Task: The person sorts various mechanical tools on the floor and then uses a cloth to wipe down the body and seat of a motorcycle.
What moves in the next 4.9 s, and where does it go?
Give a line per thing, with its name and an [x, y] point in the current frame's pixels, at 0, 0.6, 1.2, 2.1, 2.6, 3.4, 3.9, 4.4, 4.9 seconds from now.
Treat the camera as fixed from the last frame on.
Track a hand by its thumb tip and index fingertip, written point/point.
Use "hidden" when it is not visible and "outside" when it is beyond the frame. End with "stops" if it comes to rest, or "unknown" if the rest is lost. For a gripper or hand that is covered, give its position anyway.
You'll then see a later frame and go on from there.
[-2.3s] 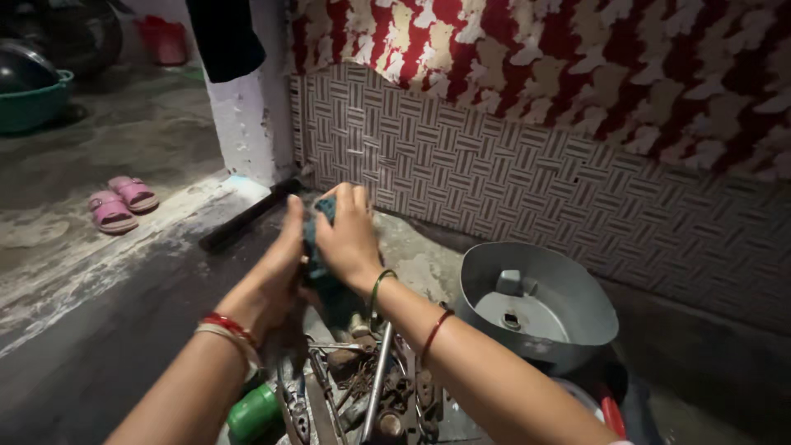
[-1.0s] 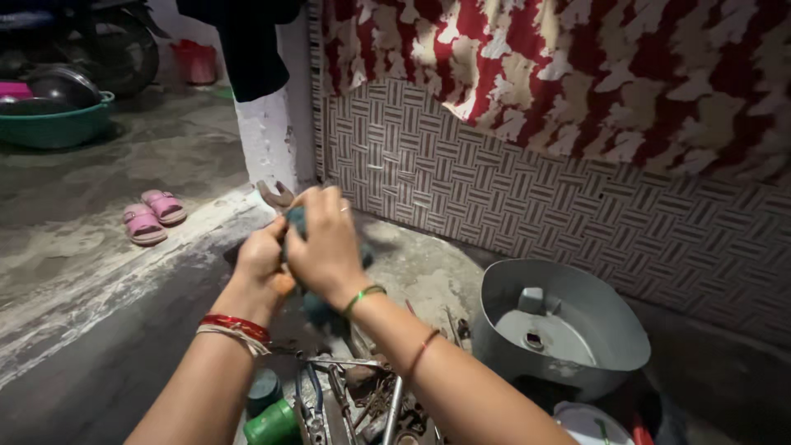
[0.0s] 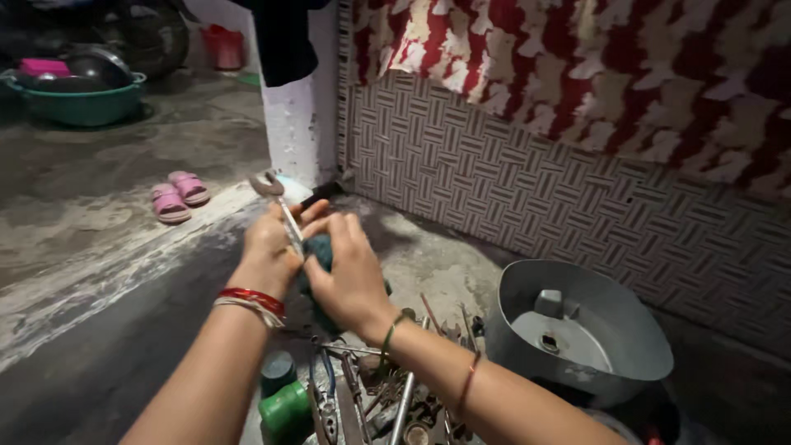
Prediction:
dark teal cloth: [320, 266] [332, 265] [344, 293] [388, 335] [383, 332] [350, 322] [333, 307] [326, 291] [334, 274]
silver open-end wrench: [293, 231] [290, 235] [310, 288] [362, 374] hidden hidden hidden hidden hidden
left hand: [278, 204]/[307, 205] [266, 217]/[292, 216] [291, 250]/[319, 265] [370, 380]/[356, 381] [384, 372]/[366, 359] [348, 347]/[321, 310] [340, 358]/[311, 292] [323, 293]/[307, 261] [337, 303]/[311, 258]
right hand: [311, 258]/[318, 236] [318, 265]/[342, 222] [340, 298]/[355, 279] [393, 354]/[395, 318] [386, 347]/[397, 307] [348, 318]/[359, 294] [327, 293]/[351, 287] [336, 235]/[327, 255] [337, 242]/[312, 262]

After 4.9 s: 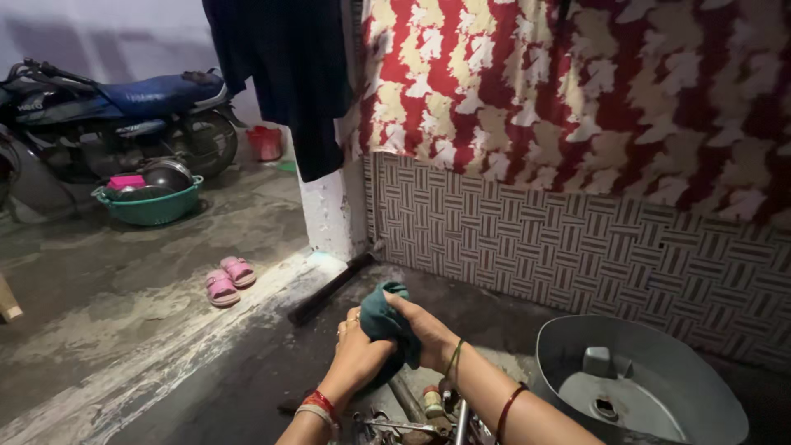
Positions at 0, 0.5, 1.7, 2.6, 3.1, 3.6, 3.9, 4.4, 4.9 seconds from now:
dark teal cloth: [387, 321] [384, 319] [338, 321] outside hidden hidden hidden hidden outside
left hand: [391, 346]/[365, 310] [385, 365]/[344, 316] [333, 314]/[305, 277] outside unknown
right hand: [388, 294]/[370, 312] [382, 306]/[390, 296] [339, 324]/[342, 286] outside unknown

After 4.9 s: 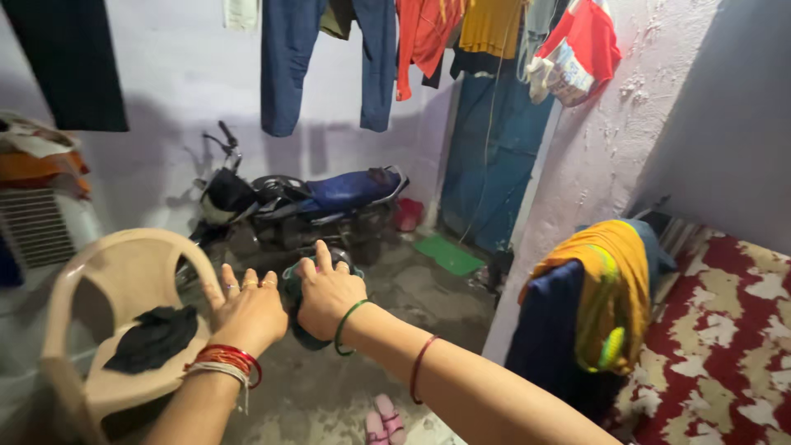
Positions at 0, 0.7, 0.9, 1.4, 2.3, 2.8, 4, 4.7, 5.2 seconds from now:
dark teal cloth: [294, 307] [292, 221] [292, 216] [264, 184] [225, 162] [227, 156] [261, 146] [245, 151] [245, 156]
left hand: [274, 306]/[269, 270] [271, 222]/[263, 200] [273, 216]/[268, 197] [258, 192]/[251, 176] [223, 167]/[213, 156] [225, 167]/[215, 159] [255, 157]/[251, 152] [245, 159]/[244, 151] [242, 159]/[245, 152]
right hand: [308, 308]/[308, 263] [298, 221]/[304, 192] [298, 214]/[305, 186] [269, 188]/[273, 165] [231, 162]/[232, 146] [232, 159]/[233, 146] [264, 143]/[264, 139] [245, 155]/[247, 149] [248, 163]/[249, 152]

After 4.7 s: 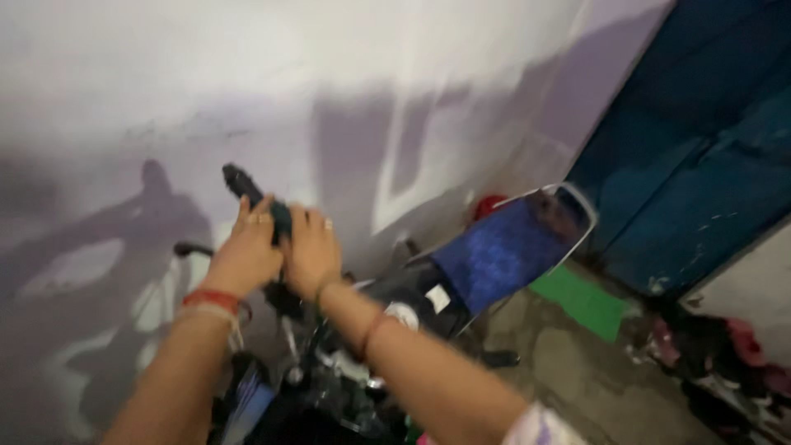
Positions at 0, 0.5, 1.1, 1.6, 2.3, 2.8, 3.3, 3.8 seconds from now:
dark teal cloth: [281, 222] [283, 246] [292, 250] [308, 305] [341, 348] [393, 337] [415, 348] [404, 337]
left hand: [278, 243]/[273, 206] [269, 247]/[275, 209] [283, 229]/[279, 208] [302, 247]/[274, 221] [329, 329]/[288, 274] [361, 378]/[343, 337] [377, 392]/[362, 357] [377, 390]/[359, 356]
right hand: [284, 241]/[290, 211] [294, 269]/[298, 229] [286, 260]/[292, 232] [308, 317]/[318, 287] [341, 372]/[334, 334] [404, 374]/[394, 352] [434, 392]/[417, 365] [408, 367]/[401, 340]

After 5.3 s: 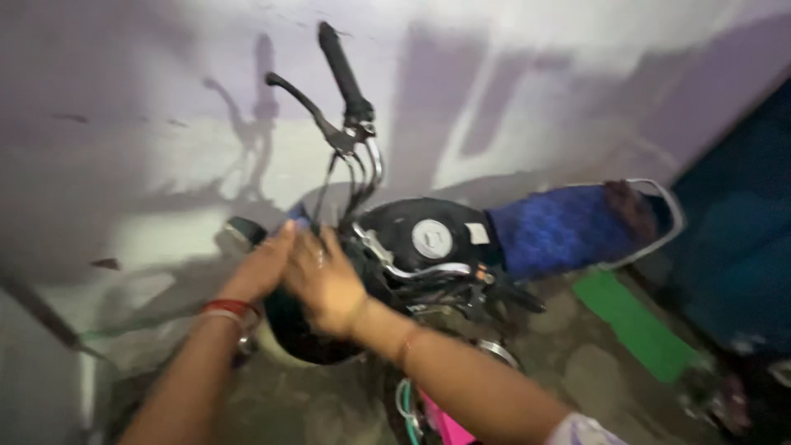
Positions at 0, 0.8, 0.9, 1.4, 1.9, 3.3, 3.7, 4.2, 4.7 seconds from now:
dark teal cloth: [297, 287] [344, 281] [352, 287] [346, 346] [363, 304] [324, 261] [310, 330] [269, 250] [373, 358]
left hand: [288, 226]/[290, 232] [350, 246]/[320, 244] [350, 240]/[318, 243] [360, 270]/[297, 239] [363, 254]/[297, 226] [282, 236]/[306, 248] [262, 236]/[274, 243] [242, 238]/[226, 241] [289, 253]/[269, 251]
right hand: [311, 306]/[289, 267] [364, 322]/[343, 296] [367, 303]/[350, 275] [340, 376]/[327, 370] [357, 339]/[386, 292] [337, 294]/[327, 240] [298, 363]/[284, 343] [226, 292]/[218, 262] [375, 391]/[361, 372]

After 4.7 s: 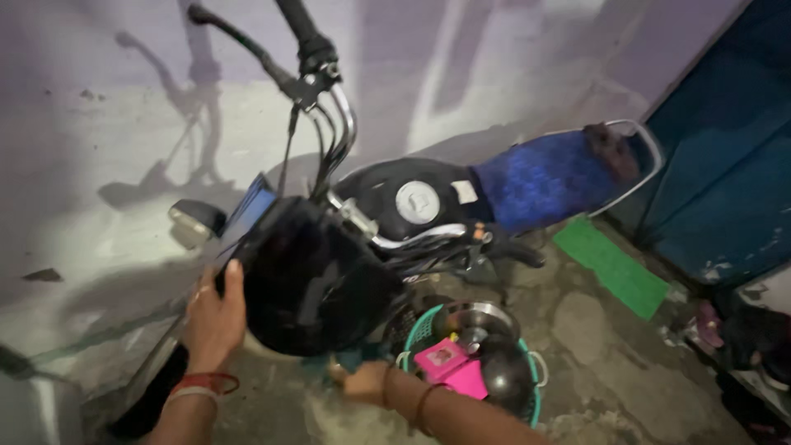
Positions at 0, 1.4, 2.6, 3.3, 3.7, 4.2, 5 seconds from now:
dark teal cloth: [346, 361] [417, 109] [467, 167] [453, 164] [442, 184] [467, 186] [469, 190]
left hand: [234, 265]/[211, 265] [387, 143]/[354, 113] [461, 192]/[440, 185] [444, 166]/[426, 165] [433, 181]/[424, 178] [438, 178]/[426, 175] [442, 185]/[433, 176]
right hand: [354, 395]/[335, 378] [424, 110]/[430, 84] [477, 193]/[465, 175] [441, 174]/[438, 163] [424, 176]/[415, 164] [455, 195]/[447, 174] [461, 195]/[451, 184]

